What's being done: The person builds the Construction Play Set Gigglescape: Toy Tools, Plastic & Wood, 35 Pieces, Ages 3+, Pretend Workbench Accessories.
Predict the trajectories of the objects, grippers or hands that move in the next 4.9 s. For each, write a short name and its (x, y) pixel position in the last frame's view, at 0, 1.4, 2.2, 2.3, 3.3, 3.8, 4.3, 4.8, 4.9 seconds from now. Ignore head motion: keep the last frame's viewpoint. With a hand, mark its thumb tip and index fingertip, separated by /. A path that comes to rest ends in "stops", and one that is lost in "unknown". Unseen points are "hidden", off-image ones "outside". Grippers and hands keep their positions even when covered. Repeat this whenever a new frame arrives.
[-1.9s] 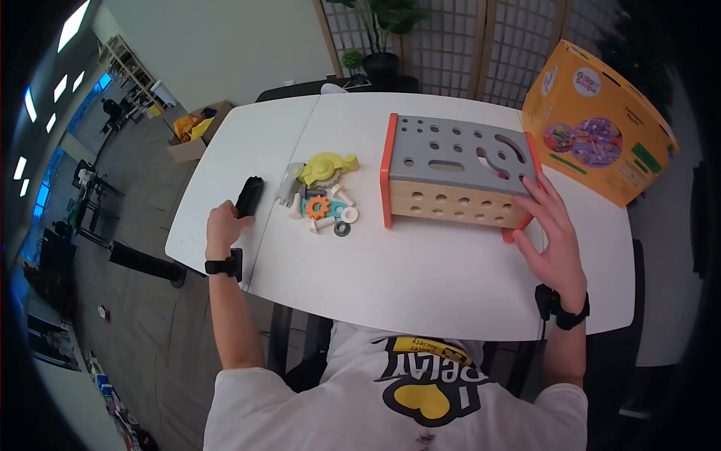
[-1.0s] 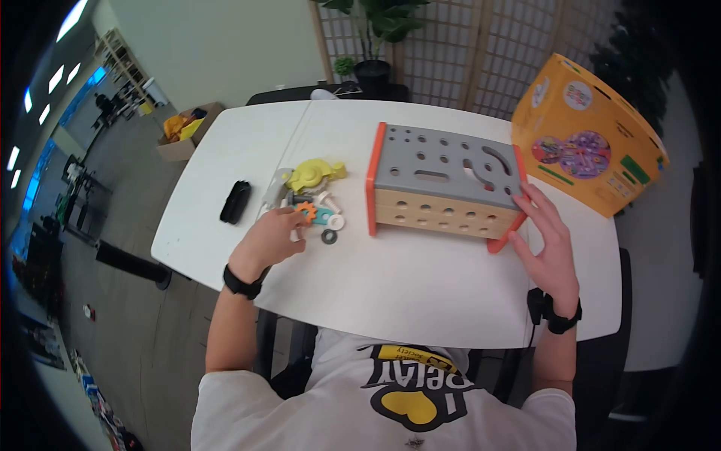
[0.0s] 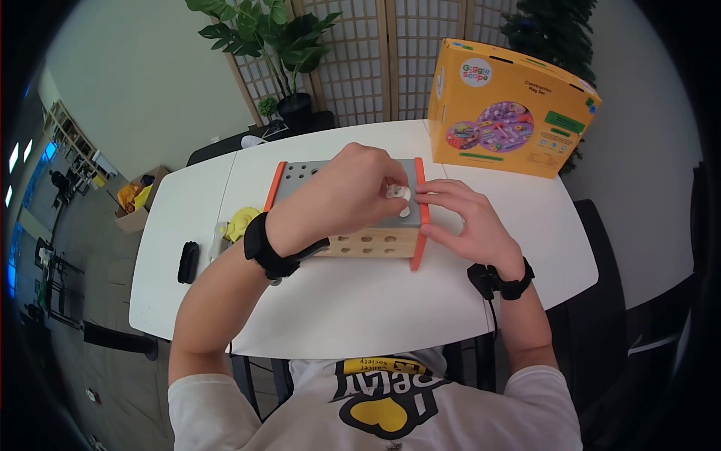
left hand: (401, 204)/(400, 186) (387, 195)/(401, 199) (387, 199)/(398, 201) (393, 195)/(402, 195) (401, 202)/(403, 198) (401, 197)/(398, 191) (407, 195)/(403, 193) (386, 205)/(400, 206) (394, 201)/(400, 201)

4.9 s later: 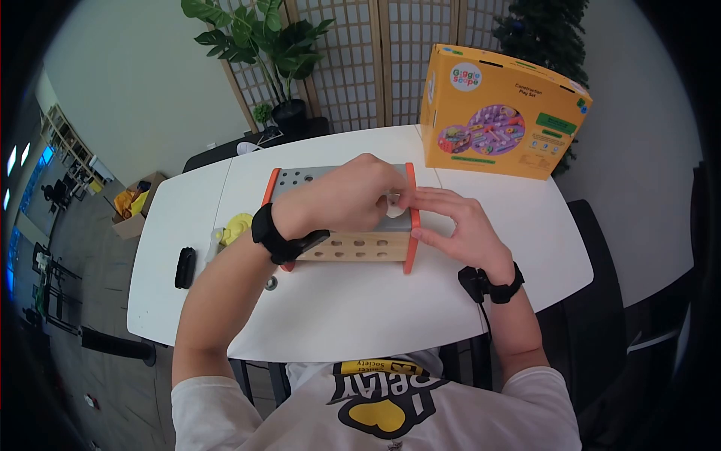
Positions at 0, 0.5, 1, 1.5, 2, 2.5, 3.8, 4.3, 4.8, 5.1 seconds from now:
left hand: (385, 204)/(391, 205) (390, 212)/(398, 206) (394, 208)/(393, 204) (397, 207)/(393, 200) (385, 203)/(398, 200) (370, 215)/(389, 214) (393, 214)/(405, 207) (381, 221)/(398, 211) (346, 224)/(356, 207) (279, 226)/(283, 201)
right hand: (416, 235)/(409, 199) (416, 234)/(408, 201) (416, 235)/(410, 201) (417, 235)/(409, 202) (416, 236)/(408, 200) (416, 235)/(409, 200) (416, 234)/(410, 201) (416, 235)/(409, 200) (418, 246)/(408, 205) (417, 257)/(413, 216)

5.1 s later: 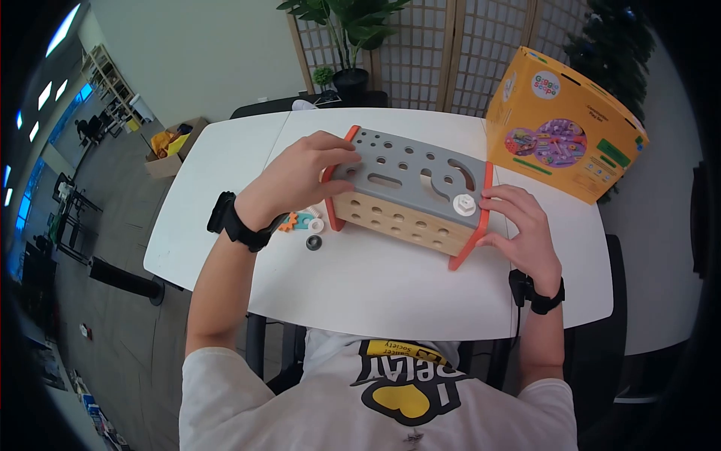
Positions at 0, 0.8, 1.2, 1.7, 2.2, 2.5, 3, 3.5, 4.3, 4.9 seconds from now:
wooden toy workbench with orange ends: (410, 192) (410, 186) (412, 185) (414, 186) (415, 185) (421, 190) (443, 195) (448, 187) (445, 206) (430, 212)
white toy bolt: (464, 204) (463, 203) (462, 203) (462, 203) (463, 202) (480, 202) (504, 192) (500, 143) (464, 170) (442, 176)
gray toy bolt: hidden (282, 206) (283, 198) (398, 229) (420, 217) (438, 225) (471, 226) (485, 180) (442, 159) (419, 182)
left hand: (347, 185)/(356, 160) (269, 212)/(271, 202) (280, 209)/(280, 193) (398, 248)/(395, 231) (426, 231)/(407, 220) (407, 236)/(394, 230) (381, 248)/(393, 239) (381, 229)/(398, 228) (369, 214)/(377, 190) (357, 224)/(360, 211)
right hand: (479, 246)/(485, 204) (472, 245)/(481, 207) (471, 244)/(482, 208) (473, 244)/(482, 209) (476, 241)/(483, 210) (495, 241)/(497, 206) (499, 257)/(500, 230) (518, 226)/(516, 199) (517, 155)/(511, 133) (502, 172)/(495, 148)

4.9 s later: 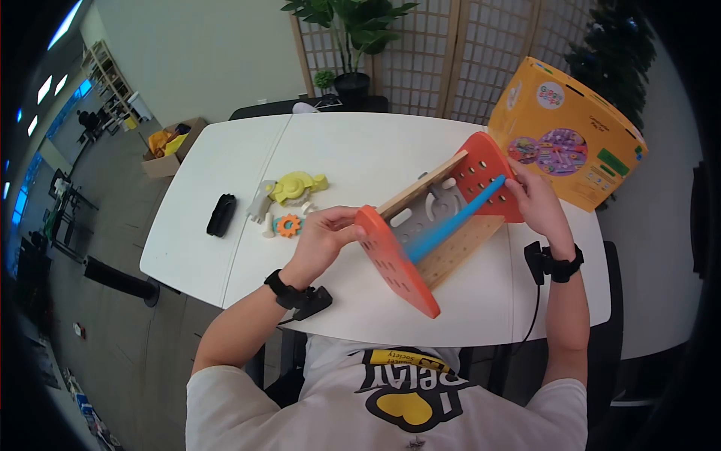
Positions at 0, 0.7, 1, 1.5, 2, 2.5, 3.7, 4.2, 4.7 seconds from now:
white toy bolt: (448, 184) (416, 192) stops
gray toy bolt: (427, 189) (402, 208) (400, 207) (404, 207) (404, 207) (404, 207) (405, 210) (409, 210) (412, 210)
gray toy nut: hidden hidden hidden (337, 240) (419, 170) (466, 166) (415, 212) (420, 213) (422, 212)
left hand: (365, 231)/(367, 217) (333, 263)/(334, 246) (314, 256)/(316, 252) (333, 251)/(344, 239) (418, 190)/(411, 174) (400, 176)/(390, 172) (402, 211)/(388, 202) stops
right hand: (508, 181)/(501, 157) (455, 147)/(442, 138) (461, 151)/(452, 134) (449, 200)/(438, 175) (425, 181)/(420, 151) (467, 163)/(471, 151) (419, 208)/(422, 209) (421, 203)/(421, 208) (416, 193)/(422, 213)

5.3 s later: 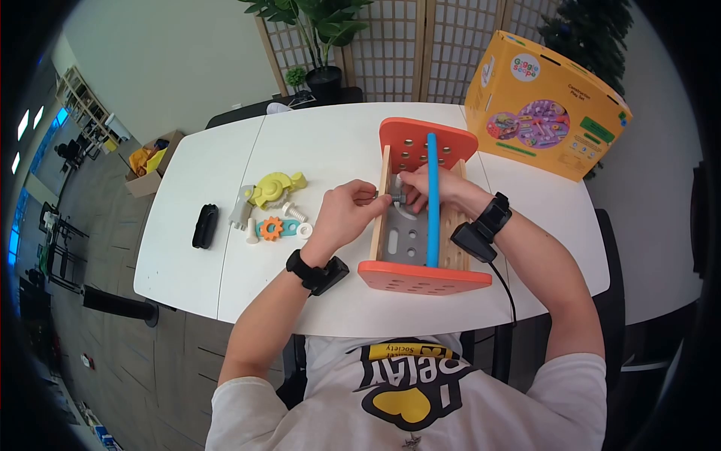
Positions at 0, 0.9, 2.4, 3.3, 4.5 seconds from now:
right hand: (396, 176)/(402, 198) (396, 186)/(403, 204) (400, 181)/(407, 201) (394, 197)/(400, 202) (396, 193)/(398, 200)

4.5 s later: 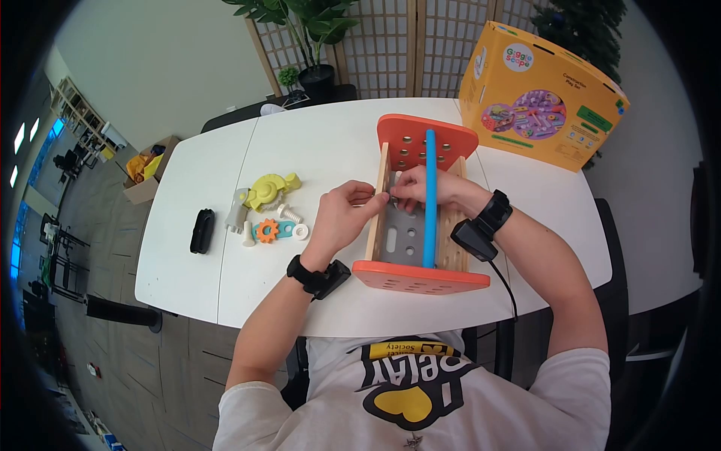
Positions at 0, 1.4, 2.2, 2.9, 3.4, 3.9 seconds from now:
right hand: (391, 191)/(393, 197) (392, 188)/(395, 198) (391, 188)/(394, 199) (390, 193)/(394, 204) (388, 194)/(394, 205) (431, 193)/(425, 184)

